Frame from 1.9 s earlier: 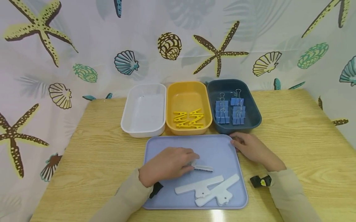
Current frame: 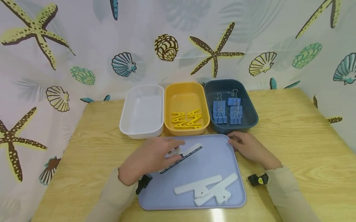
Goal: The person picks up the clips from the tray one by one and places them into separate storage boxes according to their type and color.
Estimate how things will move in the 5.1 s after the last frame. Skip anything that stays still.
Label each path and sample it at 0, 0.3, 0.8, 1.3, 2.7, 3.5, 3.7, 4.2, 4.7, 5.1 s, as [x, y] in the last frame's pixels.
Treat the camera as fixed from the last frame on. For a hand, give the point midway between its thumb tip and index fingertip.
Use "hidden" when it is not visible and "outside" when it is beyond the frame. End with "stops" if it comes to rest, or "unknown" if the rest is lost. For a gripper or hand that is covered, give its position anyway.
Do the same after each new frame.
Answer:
long piano-pattern clip: [181, 158] [175, 150] [163, 137] [156, 123] [154, 109] [160, 111] [161, 111] [159, 114] stops
left hand: [183, 150] [177, 142] [163, 130] [153, 116] [152, 102] [157, 106] stops

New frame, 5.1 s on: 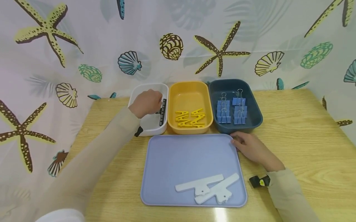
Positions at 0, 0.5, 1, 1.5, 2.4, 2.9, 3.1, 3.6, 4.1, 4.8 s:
long piano-pattern clip: [200, 184] [200, 184] [200, 184] [200, 184] [200, 183] [198, 181] [193, 176] [180, 168] [171, 156] [175, 152]
long piano-pattern clip: [218, 189] [218, 189] [218, 189] [218, 189] [218, 190] [217, 186] [214, 181] [210, 170] [208, 157] [204, 151]
left hand: [161, 104] [168, 109] [179, 123] [191, 151] [190, 180] [188, 178] [184, 174] [171, 167] [163, 161] [176, 158]
right hand: [229, 138] [229, 138] [233, 138] [232, 152] [228, 178] [225, 176] [223, 172] [219, 164] [218, 157] [205, 152]

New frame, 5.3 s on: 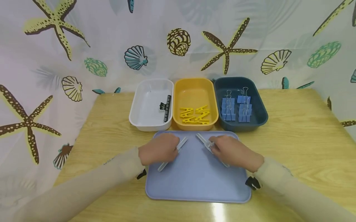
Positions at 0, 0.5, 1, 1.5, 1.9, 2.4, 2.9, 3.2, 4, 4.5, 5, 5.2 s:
long piano-pattern clip: [174, 154] [172, 154] [169, 153] [166, 145] [160, 127] [152, 107] [151, 99] [152, 98] [153, 105] [153, 107] [155, 108] [157, 108]
long piano-pattern clip: [210, 147] [215, 148] [216, 149] [216, 151] [215, 151] [212, 152] [207, 153] [207, 154] [204, 160] stops
left hand: [176, 148] [173, 144] [170, 144] [166, 136] [158, 120] [149, 103] [148, 97] [149, 95] [149, 99] [150, 101] [153, 100] [154, 101]
right hand: [210, 144] [215, 138] [217, 140] [218, 142] [216, 142] [212, 144] [206, 145] [204, 146] [200, 152] [198, 151] [200, 154] [199, 154]

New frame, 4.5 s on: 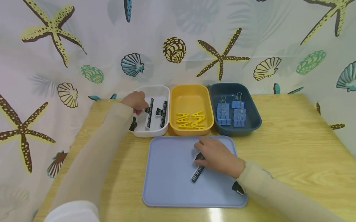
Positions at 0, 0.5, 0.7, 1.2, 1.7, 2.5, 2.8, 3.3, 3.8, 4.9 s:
long piano-pattern clip: [150, 112] [152, 112] [155, 113] stops
left hand: [147, 106] [149, 106] [150, 106] [152, 108] [152, 107] [151, 108] [151, 109] [153, 112] [155, 116] [164, 127]
right hand: [195, 155] [196, 158] [195, 158] [193, 159] [192, 157] [196, 158] [198, 158] [201, 157] [205, 154] [213, 153]

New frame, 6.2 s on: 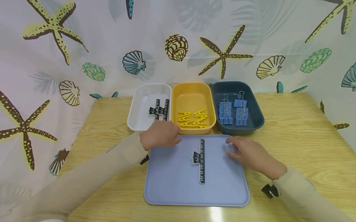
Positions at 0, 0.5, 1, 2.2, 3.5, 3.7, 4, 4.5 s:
long piano-pattern clip: [202, 160] [202, 160] [202, 160] [202, 160] [200, 157] [200, 156] [198, 153] [195, 140]
left hand: [177, 138] [185, 145] [188, 149] [196, 157] [196, 154] [196, 153] [195, 150] [192, 136]
right hand: [226, 147] [229, 145] [232, 144] stops

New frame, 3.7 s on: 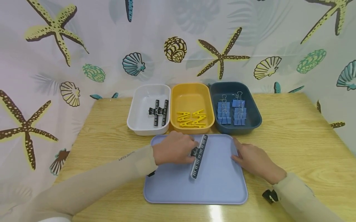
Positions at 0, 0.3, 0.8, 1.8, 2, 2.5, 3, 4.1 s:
long piano-pattern clip: [199, 155] [197, 152] [194, 140] [181, 121] [181, 120] [177, 117] [172, 113] [155, 107]
left hand: [195, 152] [193, 149] [190, 136] [178, 119] [178, 118] [175, 115] [169, 111] [152, 107]

